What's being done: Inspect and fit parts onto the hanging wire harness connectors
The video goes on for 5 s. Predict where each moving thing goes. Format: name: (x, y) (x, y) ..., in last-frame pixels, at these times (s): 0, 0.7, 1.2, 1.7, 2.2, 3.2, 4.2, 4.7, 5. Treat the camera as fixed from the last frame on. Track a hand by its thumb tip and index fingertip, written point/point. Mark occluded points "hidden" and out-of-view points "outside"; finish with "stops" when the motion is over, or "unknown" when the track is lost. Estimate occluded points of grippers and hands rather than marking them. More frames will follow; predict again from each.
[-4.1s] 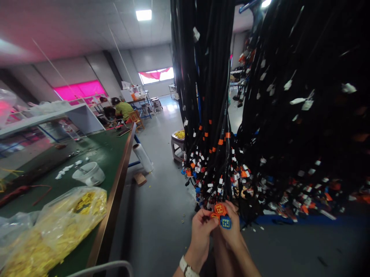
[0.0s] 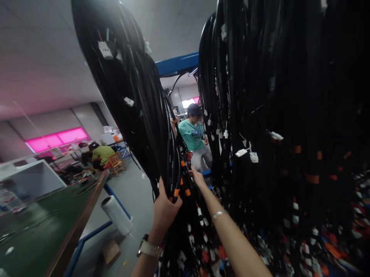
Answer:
bundle of black wire harnesses: (147, 127) (149, 132) (149, 130) (149, 133) (150, 136) (151, 135) (153, 138) stops
black wire harness with orange tape: (186, 159) (201, 186) (208, 204) (197, 204) (194, 197) (199, 171) hidden hidden hidden
black wire harness with orange tape: hidden hidden hidden hidden hidden hidden (179, 179) (190, 188) (206, 189)
left hand: (179, 194)/(160, 177) (181, 195)/(162, 176) (182, 195)/(162, 176) (181, 195)/(162, 177) (185, 196)/(164, 180) (173, 202)/(162, 187) (185, 207)/(172, 190) (184, 200)/(175, 192) (180, 203)/(172, 192)
right hand: (190, 167)/(187, 170) (204, 210)/(205, 199) (214, 226)/(211, 229) (204, 224)/(200, 225) (191, 224)/(196, 222) (198, 181)/(203, 174) (173, 185)/(180, 182) (187, 197)/(191, 198) (208, 208)/(209, 207)

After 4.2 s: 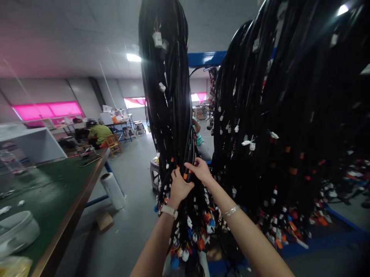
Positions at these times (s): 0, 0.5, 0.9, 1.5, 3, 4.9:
bundle of black wire harnesses: (172, 123) (171, 123) (172, 125) (172, 124) (170, 122) (178, 143)
black wire harness with orange tape: (190, 160) (199, 168) (210, 171) (209, 184) (225, 178) hidden
left hand: (191, 183)/(182, 168) (191, 177)/(184, 171) (188, 179)/(181, 170) (187, 179)/(180, 170) (188, 180)/(180, 170) outside
right hand: (185, 164)/(190, 163) (195, 174)/(198, 176) (211, 185)/(211, 185) (212, 216)/(210, 219) (226, 214)/(228, 213) (189, 164)/(197, 150)

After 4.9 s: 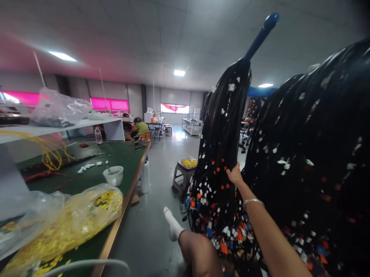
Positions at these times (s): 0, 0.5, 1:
left hand: (213, 266)/(209, 254) outside outside
right hand: (227, 167)/(235, 159) (228, 171)/(229, 168) unknown

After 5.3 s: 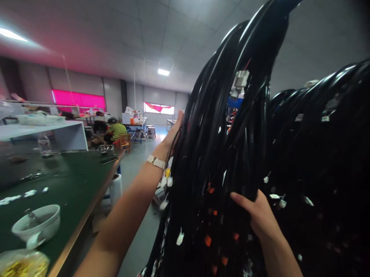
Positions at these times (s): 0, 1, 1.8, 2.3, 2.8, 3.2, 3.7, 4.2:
bundle of black wire harnesses: (223, 165) (228, 172) (221, 177) (215, 171) (214, 177) (212, 183) (189, 183) (208, 187)
black wire harness with orange tape: hidden hidden hidden (207, 196) (205, 204) (206, 206) (186, 219) (211, 222)
left hand: (180, 111)/(186, 118) (208, 201)/(222, 205) (207, 215)/(216, 226) (205, 200)/(213, 210) (209, 219)/(209, 218) (212, 224)/(208, 215) (175, 234)/(184, 245) outside/(207, 234)
right hand: (233, 193)/(236, 186) (246, 210)/(232, 207) unknown

